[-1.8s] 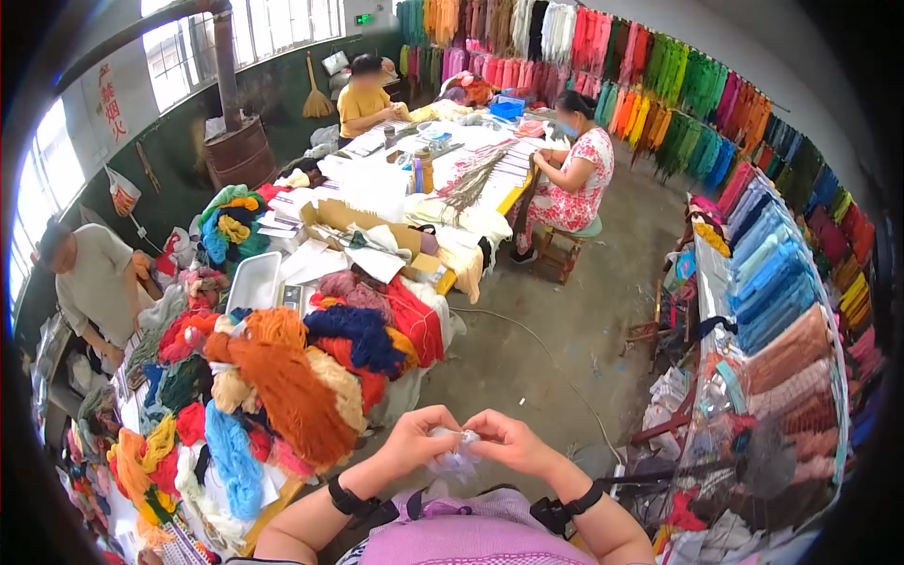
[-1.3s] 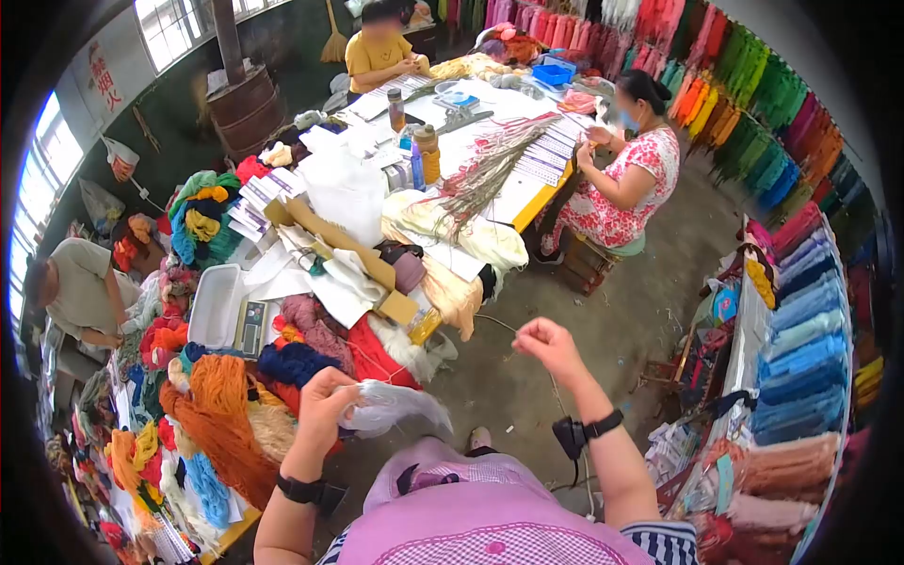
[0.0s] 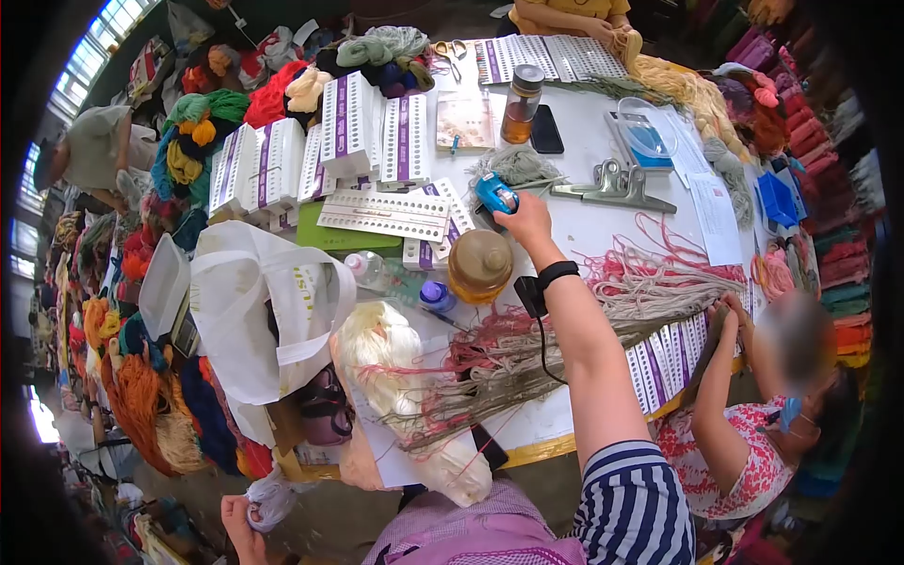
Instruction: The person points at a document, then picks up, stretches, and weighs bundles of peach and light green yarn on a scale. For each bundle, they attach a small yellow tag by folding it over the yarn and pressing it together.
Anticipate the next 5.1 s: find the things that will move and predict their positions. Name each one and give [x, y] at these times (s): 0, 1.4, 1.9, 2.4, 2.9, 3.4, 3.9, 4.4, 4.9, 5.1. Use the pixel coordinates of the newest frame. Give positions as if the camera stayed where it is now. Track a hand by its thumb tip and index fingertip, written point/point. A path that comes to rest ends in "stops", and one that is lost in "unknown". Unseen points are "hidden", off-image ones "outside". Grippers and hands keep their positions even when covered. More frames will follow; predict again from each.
pale lavender-white yarn bundle: [271, 497] [284, 496] [289, 500] [261, 528] outside outside outside [160, 560] [142, 540] [132, 522]
blue tape dispenser: [496, 195] [538, 229] [544, 221] hidden hidden hidden hidden hidden hidden hidden
left hand: [242, 497]/[241, 502] [246, 494]/[245, 499] [248, 504]/[247, 507] [211, 557]/[211, 557] outside outside outside outside [129, 555]/[129, 556] [138, 556]/[138, 555]
right hand: [497, 215]/[518, 204] [536, 238]/[539, 241] [546, 251]/[551, 255] [350, 451]/[351, 451] outside outside unknown

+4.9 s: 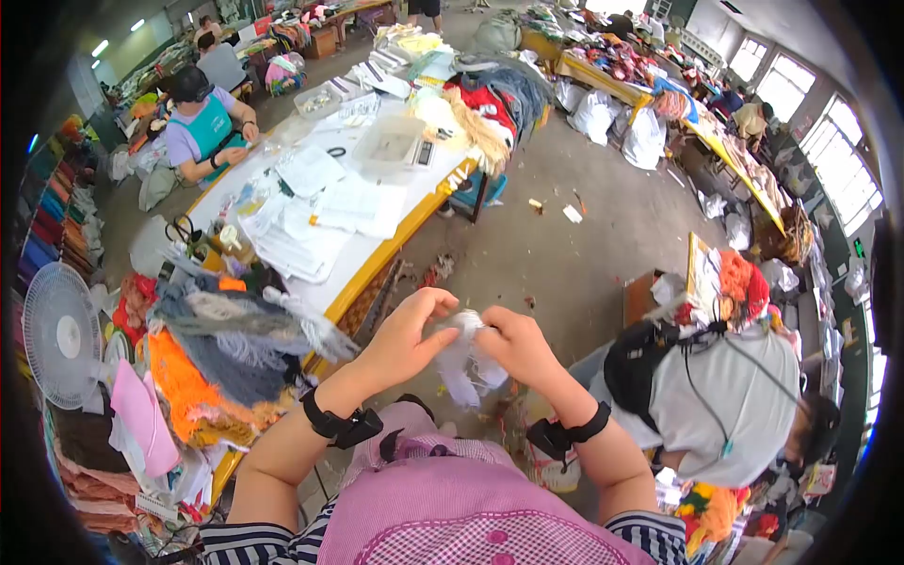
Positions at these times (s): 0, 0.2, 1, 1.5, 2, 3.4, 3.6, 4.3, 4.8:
pale lavender-white yarn bundle: [468, 356] [522, 274] [569, 78] [502, 66] [479, 62] stops
left hand: [453, 323]/[452, 304] [435, 245]/[438, 241] [398, 165]/[399, 168] [412, 153]/[414, 156] [425, 165]/[426, 170] [375, 212]/[345, 206] [375, 214]/[346, 209] [374, 209]/[355, 208] [374, 210]/[356, 208]
right hand: [485, 333]/[484, 329] [540, 218]/[534, 227] [551, 13]/[554, 15] [464, 61]/[468, 59] [462, 122]/[454, 110] [468, 140]/[459, 135] stops

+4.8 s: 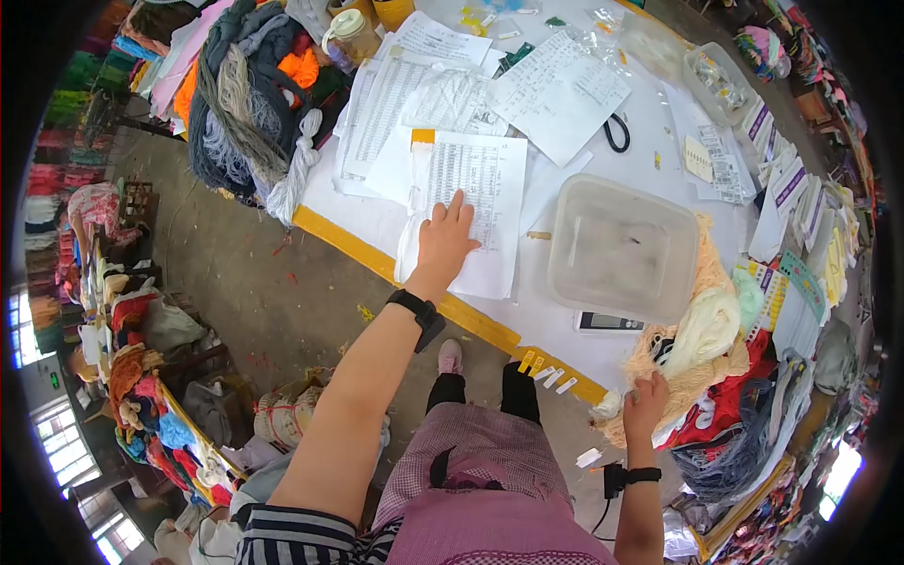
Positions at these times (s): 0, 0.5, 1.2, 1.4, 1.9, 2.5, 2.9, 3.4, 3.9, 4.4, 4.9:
thick peach yarn bundle: [684, 390] [684, 390] [692, 386] [713, 413] hidden [154, 503] [234, 463] [172, 551] [119, 432] [188, 537] [199, 553]
left hand: [473, 244]/[469, 211] [471, 244]/[466, 208] [469, 245]/[470, 205] [457, 241]/[450, 215] [433, 352]/[434, 339] [188, 545]/[183, 500] [244, 499]/[230, 458] [153, 547]/[164, 535] [77, 432]/[84, 417] [106, 522]/[94, 478] [131, 547]/[149, 537]
right hand: [634, 397]/[640, 383] [635, 396]/[642, 381] [710, 373]/[722, 372] [736, 410]/[747, 398] unknown

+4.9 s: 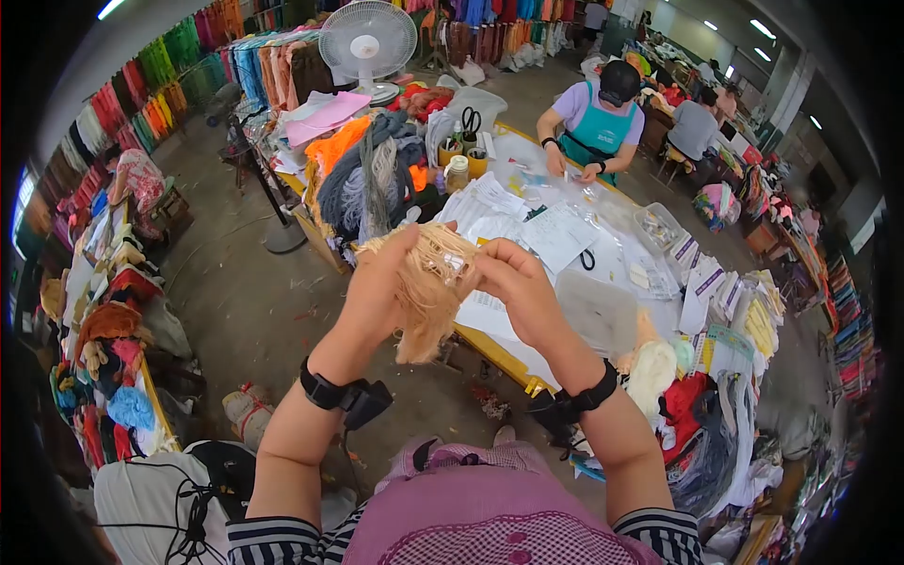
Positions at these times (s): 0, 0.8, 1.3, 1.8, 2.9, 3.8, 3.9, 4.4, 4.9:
thick peach yarn bundle: [425, 280] [446, 295] [426, 303] [438, 270] [452, 291] [431, 307] [423, 306] [354, 319] [295, 350]
thin peach yarn bundle: hidden hidden hidden hidden hidden hidden hidden [685, 274] [765, 345]
left hand: [408, 224]/[450, 225] [426, 233]/[444, 240] [341, 250]/[331, 274] [411, 203]/[458, 199] [445, 256]/[458, 258] [333, 238]/[323, 258] [316, 251]/[306, 266] [280, 274]/[278, 280] [251, 293]/[251, 302]
right hand: [481, 259]/[472, 259] [503, 236]/[490, 247] [653, 227]/[667, 239] [436, 261]/[437, 224] [490, 266]/[482, 271] [577, 258]/[577, 273] [626, 259]/[627, 269] [784, 245]/[786, 253] [825, 292]/[825, 300]

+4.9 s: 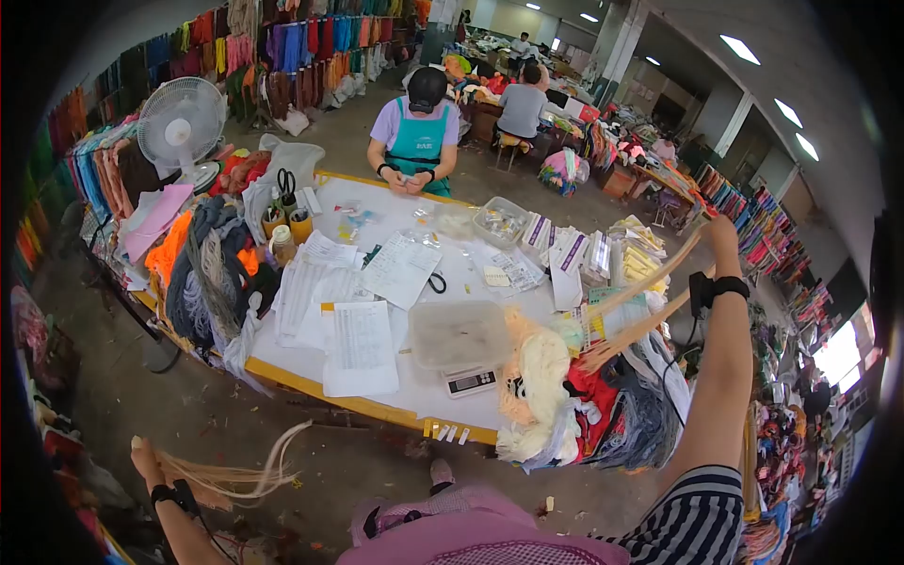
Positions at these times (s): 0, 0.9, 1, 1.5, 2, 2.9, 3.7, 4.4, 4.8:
thick peach yarn bundle: [205, 477] [275, 447] [276, 439] [289, 411] [288, 411] [318, 446] [309, 424] [328, 419] [303, 419]
thin peach yarn bundle: [650, 299] [547, 249] [532, 252] [458, 332] [461, 341] stops
left hand: [144, 436]/[148, 444] [233, 437]/[235, 444] [231, 428]/[234, 437] [241, 401]/[259, 392] [249, 403]/[270, 378] [292, 408]/[320, 393] [326, 404]/[340, 394] [306, 382]/[320, 389] [242, 395]/[252, 403]
right hand: [702, 222]/[705, 228] [622, 154]/[610, 159] [594, 168]/[584, 169] [463, 346]/[471, 343] [430, 401]/[431, 395] [322, 422]/[319, 420] [353, 415]/[346, 411] [384, 381]/[380, 384] [463, 373]/[464, 375]

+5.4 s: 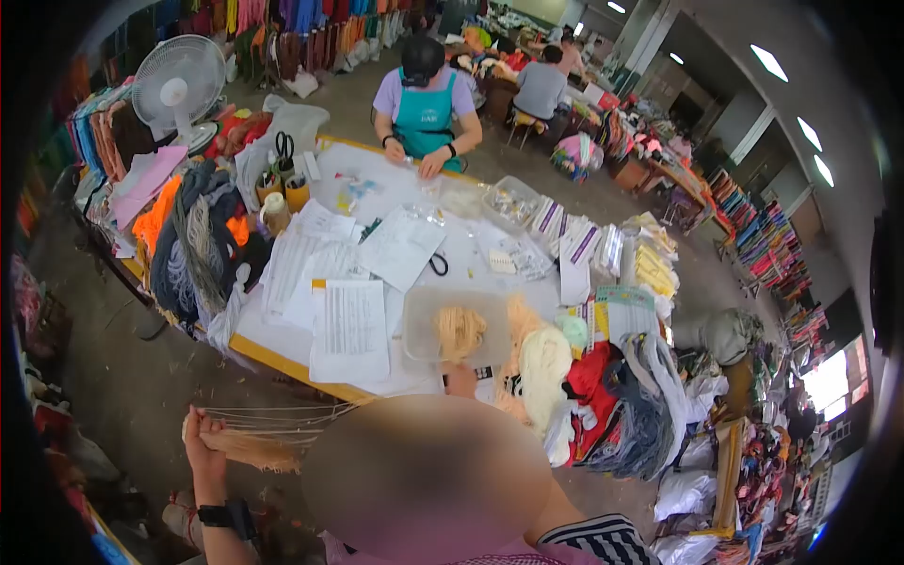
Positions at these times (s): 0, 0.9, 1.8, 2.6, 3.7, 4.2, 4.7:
thick peach yarn bundle: [251, 446] [203, 472] [204, 446] [305, 424] [294, 425] [238, 428] [207, 446]
thin peach yarn bundle: [458, 333] [544, 267] [247, 439] hidden [333, 411] [302, 461] [288, 496]
small yellow tag: [425, 423] [425, 423] [425, 423] [425, 423] [319, 413] [282, 435] [248, 448]
left hand: [190, 407]/[199, 414] [142, 445]/[148, 448] [215, 440]/[197, 393] [308, 430]/[298, 400] [325, 422]/[305, 373] [278, 450]/[269, 380] [246, 451]/[241, 415]
right hand: [445, 362]/[445, 366] [631, 152]/[627, 156] [267, 469]/[272, 457] [418, 448]/[421, 449] [340, 422]/[338, 427] [294, 426]/[295, 409] [267, 454]/[274, 457]

